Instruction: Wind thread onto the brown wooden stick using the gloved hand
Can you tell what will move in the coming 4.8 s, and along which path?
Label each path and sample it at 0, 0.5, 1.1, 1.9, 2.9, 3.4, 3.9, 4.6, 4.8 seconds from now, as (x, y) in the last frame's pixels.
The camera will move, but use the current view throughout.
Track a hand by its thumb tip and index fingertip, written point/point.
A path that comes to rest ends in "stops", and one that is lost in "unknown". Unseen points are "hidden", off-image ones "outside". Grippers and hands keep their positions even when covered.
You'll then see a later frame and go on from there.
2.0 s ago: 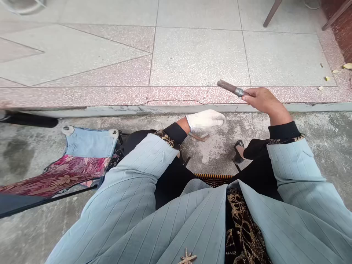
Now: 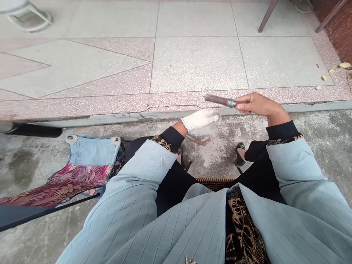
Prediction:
brown wooden stick wound with thread: (233, 103) (229, 125) (232, 110) (229, 112) (228, 106) (227, 121) (231, 99) (234, 89) (232, 103)
left hand: (220, 117)/(219, 122) (220, 127)/(216, 130) (218, 129)/(215, 129) (214, 123)/(212, 122) (214, 118)/(212, 119) (216, 124)/(213, 123) (218, 124)/(217, 125) (218, 127)/(215, 128) (218, 125)/(215, 124)
right hand: (235, 111)/(230, 112) (233, 126)/(234, 128) (235, 114)/(234, 115) (231, 116)/(232, 117) (231, 113)/(224, 115) (232, 124)/(232, 125) (232, 104)/(230, 105) (234, 96)/(232, 97) (234, 106)/(234, 107)

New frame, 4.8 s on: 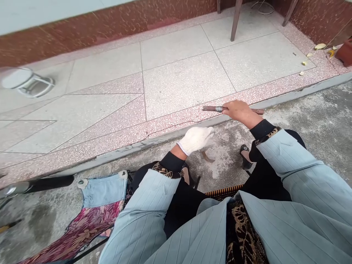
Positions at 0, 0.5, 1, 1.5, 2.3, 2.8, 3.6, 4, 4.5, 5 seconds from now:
brown wooden stick wound with thread: (221, 109) (216, 108) (224, 144) (220, 108) (224, 131) (217, 116) (215, 101) (224, 123) (218, 96) (221, 144)
left hand: (213, 134)/(211, 133) (206, 127)/(206, 128) (206, 128)/(204, 128) (213, 133)/(211, 132) (209, 131)/(208, 130) (209, 130)/(208, 131) (207, 126)/(207, 126) (209, 130)/(209, 128) (212, 131)/(212, 130) (206, 128)/(205, 127)
right hand: (224, 112)/(225, 112) (220, 115)/(215, 117) (229, 140)/(228, 141) (223, 113)/(222, 113) (228, 131)/(230, 132) (220, 120)/(216, 120) (217, 109)/(212, 108) (228, 125)/(229, 126) (219, 102)/(219, 102) (219, 131)/(218, 127)

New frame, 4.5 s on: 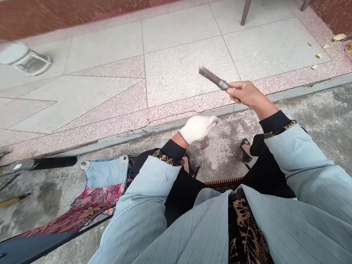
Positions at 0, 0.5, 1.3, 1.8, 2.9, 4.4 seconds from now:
brown wooden stick wound with thread: (224, 86) (223, 136) (227, 138) (225, 103) (226, 109) (232, 131)
left hand: (215, 123)/(215, 122) (209, 119)/(208, 118) (209, 116)/(208, 114) (217, 128)/(217, 127) (216, 122)/(217, 121) (213, 119)/(212, 118)
right hand: (225, 92)/(224, 92) (223, 123)/(221, 118) (233, 135)/(231, 138) (227, 108)/(226, 109) (229, 116)/(222, 116) (237, 130)/(233, 130)

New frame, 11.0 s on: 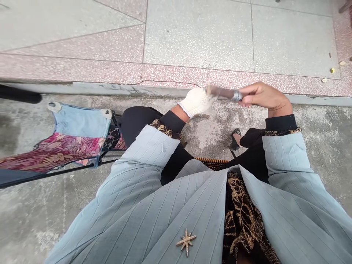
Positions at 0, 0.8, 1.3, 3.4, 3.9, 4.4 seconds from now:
brown wooden stick wound with thread: (238, 95) (234, 107) (230, 121) hidden (236, 79) (232, 93)
right hand: (238, 101)/(231, 98) (238, 111)/(229, 109) (234, 116)/(232, 113) unknown

